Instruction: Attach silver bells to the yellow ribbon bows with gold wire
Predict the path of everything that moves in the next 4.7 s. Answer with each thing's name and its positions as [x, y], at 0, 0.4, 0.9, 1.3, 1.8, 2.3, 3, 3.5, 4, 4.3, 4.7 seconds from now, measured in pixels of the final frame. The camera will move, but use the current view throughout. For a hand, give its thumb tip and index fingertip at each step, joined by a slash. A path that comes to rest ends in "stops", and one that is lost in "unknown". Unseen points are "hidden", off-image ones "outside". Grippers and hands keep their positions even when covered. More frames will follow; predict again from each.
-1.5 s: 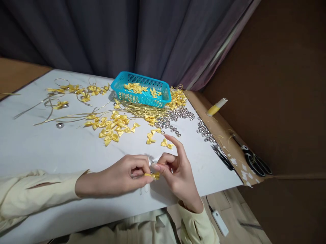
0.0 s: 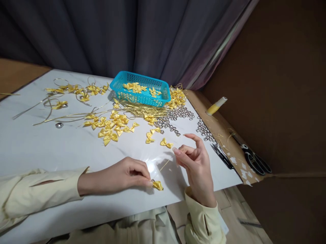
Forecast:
yellow ribbon bow with silver bell and gold loop: [157, 184] [154, 178] [151, 182] [147, 190] [149, 179] [152, 169] [148, 166] [148, 165] [153, 164] [160, 164] [160, 164]
black thread snips: [222, 156] [222, 156] [222, 156] [222, 156] [220, 152] [206, 166] [160, 172] [158, 169] [157, 168] [191, 160] [196, 153]
left hand: [153, 184]/[146, 190] [153, 173]/[148, 184] [156, 174]/[155, 173] [154, 183]/[149, 188] [155, 171]/[151, 174] [151, 162]/[149, 166] [151, 158]/[153, 161] [151, 159]/[154, 160] [150, 159]/[154, 161] [135, 136]/[133, 142] [146, 153]/[137, 152]
right hand: [175, 147]/[186, 138] [175, 147]/[184, 137] [175, 144]/[183, 135] [177, 141]/[178, 138] [223, 157]/[218, 157] [210, 167]/[205, 163] [158, 171]/[154, 172] [156, 169]/[151, 166] [156, 167]/[149, 168] [186, 158]/[184, 161] [194, 153]/[194, 147]

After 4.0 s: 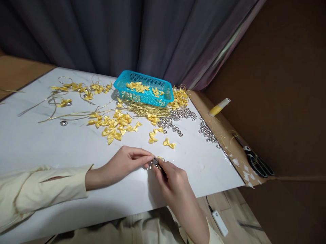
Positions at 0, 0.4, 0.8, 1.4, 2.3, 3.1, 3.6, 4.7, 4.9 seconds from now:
yellow ribbon bow with silver bell and gold loop: [155, 163] [162, 164] [162, 164] [164, 163] [164, 157] [163, 157] [161, 156] [165, 157] [166, 159]
black thread snips: [160, 168] [193, 160] [198, 154] [200, 157] stops
left hand: [153, 158]/[156, 161] [138, 135]/[135, 141] [148, 153]/[139, 151] [168, 158]/[164, 157] [164, 157]/[165, 162] [164, 160]/[159, 159] [166, 152]/[160, 162] [166, 152]/[166, 157] [167, 152]/[166, 157]
right hand: [159, 166]/[151, 167] [188, 159]/[186, 161] [196, 154]/[196, 148] [168, 161]/[164, 157] [180, 160]/[179, 156] [172, 164]/[169, 156] [171, 159]/[169, 149] [175, 162]/[173, 155] [170, 165]/[169, 161]

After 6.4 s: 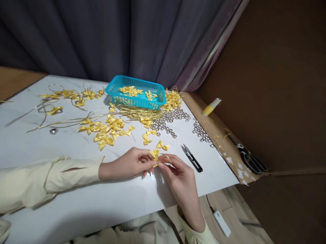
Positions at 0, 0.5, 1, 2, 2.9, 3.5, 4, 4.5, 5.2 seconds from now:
yellow ribbon bow with silver bell and gold loop: [155, 157] [155, 160] [156, 163] [155, 163] [147, 168] [166, 133] hidden hidden hidden
left hand: [159, 163]/[151, 170] [151, 166]/[147, 171] [153, 169]/[150, 172] [157, 169]/[152, 172] [144, 165]/[145, 169] [128, 142]/[128, 154] unknown
right hand: [160, 163]/[157, 163] [159, 163]/[156, 166] [164, 166]/[156, 170] [165, 168]/[165, 155] [158, 171]/[169, 145] [170, 134]/[170, 111] [171, 80]/[174, 76] [164, 55]/[170, 69] [83, 154]/[78, 149]

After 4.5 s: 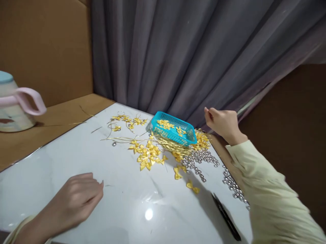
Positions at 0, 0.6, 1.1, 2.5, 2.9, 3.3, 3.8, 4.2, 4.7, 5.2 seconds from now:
sewing needle: [157, 188] hidden hidden [234, 170] [206, 189] [174, 212] [169, 213] [168, 214] [168, 212] [167, 215]
left hand: [102, 183]/[84, 206] [91, 177]/[66, 209] [92, 182]/[66, 213] unknown
right hand: [205, 111]/[208, 120] [124, 169]/[123, 164] [171, 157]/[171, 159] [238, 174]/[248, 185] [210, 204]/[210, 213] [184, 203]/[185, 212] [203, 198]/[201, 187] [177, 208]/[175, 222] [177, 204]/[173, 220] [180, 198]/[180, 218]

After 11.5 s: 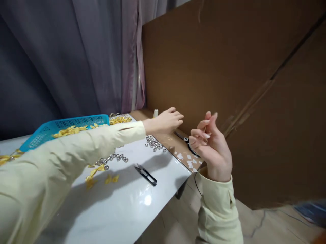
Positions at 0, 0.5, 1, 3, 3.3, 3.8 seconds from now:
sewing needle: hidden [127, 158] [111, 173] hidden [47, 73] [46, 76]
gold wire strand: hidden hidden hidden [72, 109] [75, 116] [73, 121]
left hand: [177, 126]/[178, 127] [132, 155]/[110, 182] [113, 173]/[86, 192] unknown
right hand: [210, 113]/[206, 118] [126, 164]/[124, 170] [123, 183]/[125, 169] [72, 137]/[62, 144] [78, 144]/[69, 162] [78, 154]/[74, 170]

